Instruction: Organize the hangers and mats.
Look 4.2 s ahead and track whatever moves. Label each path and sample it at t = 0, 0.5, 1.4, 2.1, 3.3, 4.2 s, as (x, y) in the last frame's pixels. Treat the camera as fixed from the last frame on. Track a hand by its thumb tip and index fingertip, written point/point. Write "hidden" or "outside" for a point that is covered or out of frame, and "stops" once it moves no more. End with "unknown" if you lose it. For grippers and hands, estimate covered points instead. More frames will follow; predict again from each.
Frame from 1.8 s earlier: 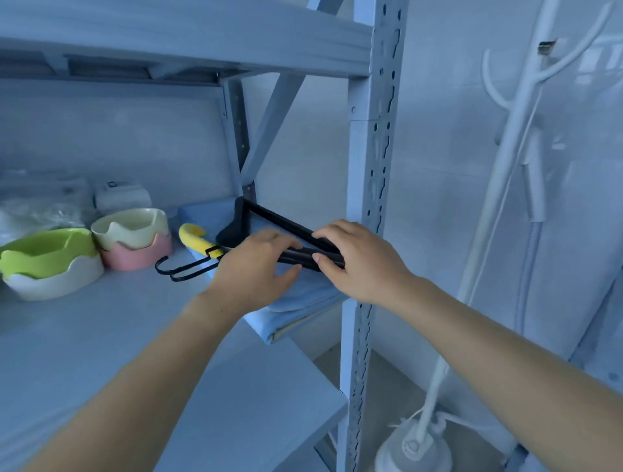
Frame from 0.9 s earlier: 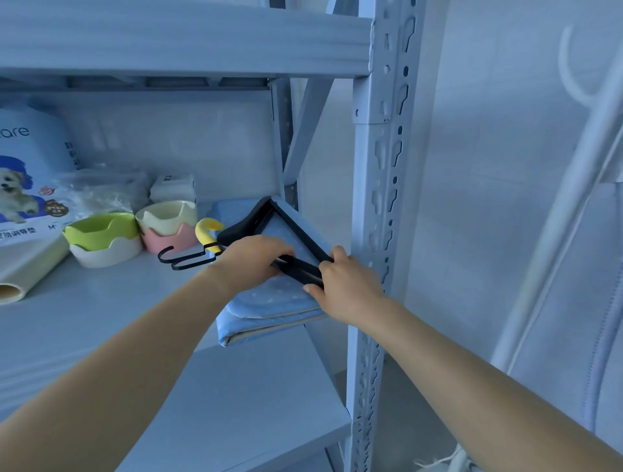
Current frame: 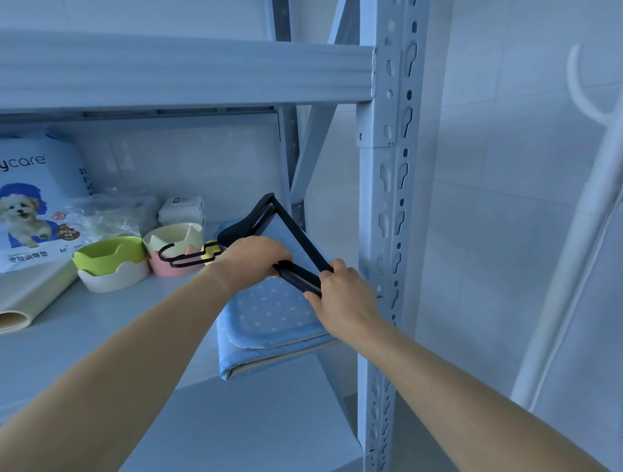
left hand: (279, 269)/(287, 266) (273, 263)/(287, 247) (278, 305)/(268, 286) (281, 296)/(272, 278) (266, 289)/(270, 274) (263, 280)/(266, 266)
right hand: (308, 286)/(326, 288) (300, 275)/(316, 278) (299, 282)/(313, 282) (309, 274)/(316, 278) (302, 272)/(316, 271) (307, 264)/(313, 266)

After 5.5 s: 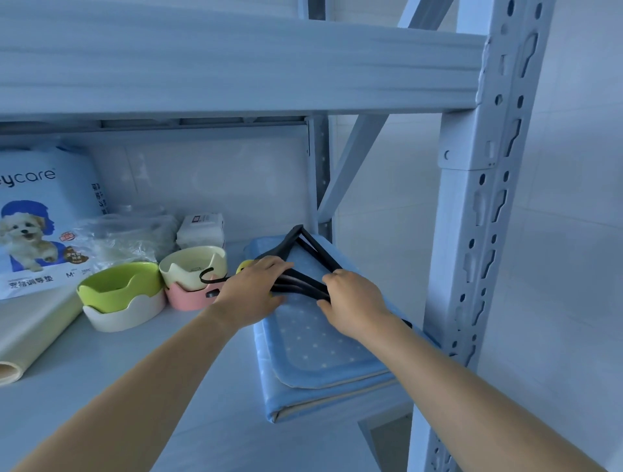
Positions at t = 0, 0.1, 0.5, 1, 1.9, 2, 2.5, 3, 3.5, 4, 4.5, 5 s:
bunch of black hangers: (297, 268) (296, 266) (297, 265) (298, 264) (289, 229) (289, 229) (288, 227) (280, 231) (281, 231) (280, 237) (277, 240) (293, 249)
left hand: (287, 294)/(293, 261) (292, 292)/(300, 262) (293, 282)/(302, 270) (295, 280)/(303, 272) (287, 247)/(296, 242) (287, 246)/(296, 242) (277, 242)/(288, 223) (227, 248)/(223, 234) (207, 257)/(215, 244) (211, 261)/(218, 244) (257, 262)/(263, 244) (316, 302)/(311, 284)
right hand: (319, 292)/(330, 292) (315, 292)/(326, 292) (313, 294)/(335, 298) (327, 290)/(339, 295) (317, 264)/(329, 269) (316, 263)/(326, 268) (309, 257)/(317, 264) (305, 257)/(312, 262) (305, 257)/(311, 264) (309, 263)/(308, 265) (291, 258)/(306, 258) (325, 293)/(320, 278)

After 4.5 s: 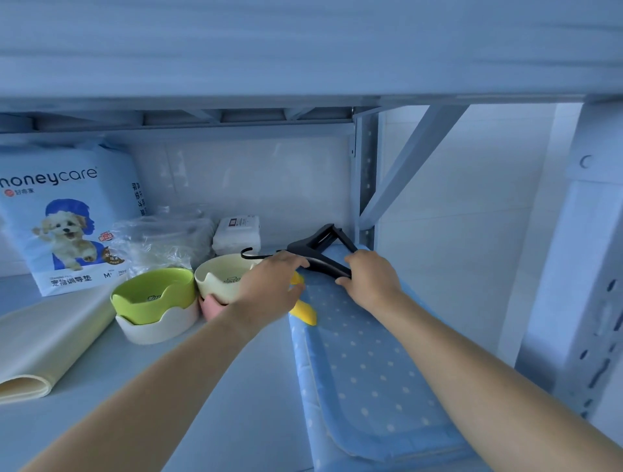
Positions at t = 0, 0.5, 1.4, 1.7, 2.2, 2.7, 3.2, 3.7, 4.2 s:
bunch of black hangers: (324, 253) (344, 267) (345, 267) (343, 262) (340, 265) stops
folded blue polka-dot mat: (370, 350) (366, 355) (352, 337) (346, 329) (351, 331) (351, 322) stops
left hand: (302, 278)/(308, 257) (371, 334)/(362, 308) (353, 326)/(343, 300) (350, 315)/(339, 292) (365, 328)/(352, 305) (359, 314)/(349, 295) (351, 322)/(340, 296) (346, 324)/(337, 303) (356, 328)/(339, 304)
right hand: (339, 274)/(356, 276) (383, 323)/(375, 303) (382, 324)/(380, 330) (379, 314)/(372, 311) (385, 309)/(370, 286) (380, 310)/(367, 288) (382, 312)/(370, 289) (384, 317)/(379, 289) (367, 315)/(385, 293)

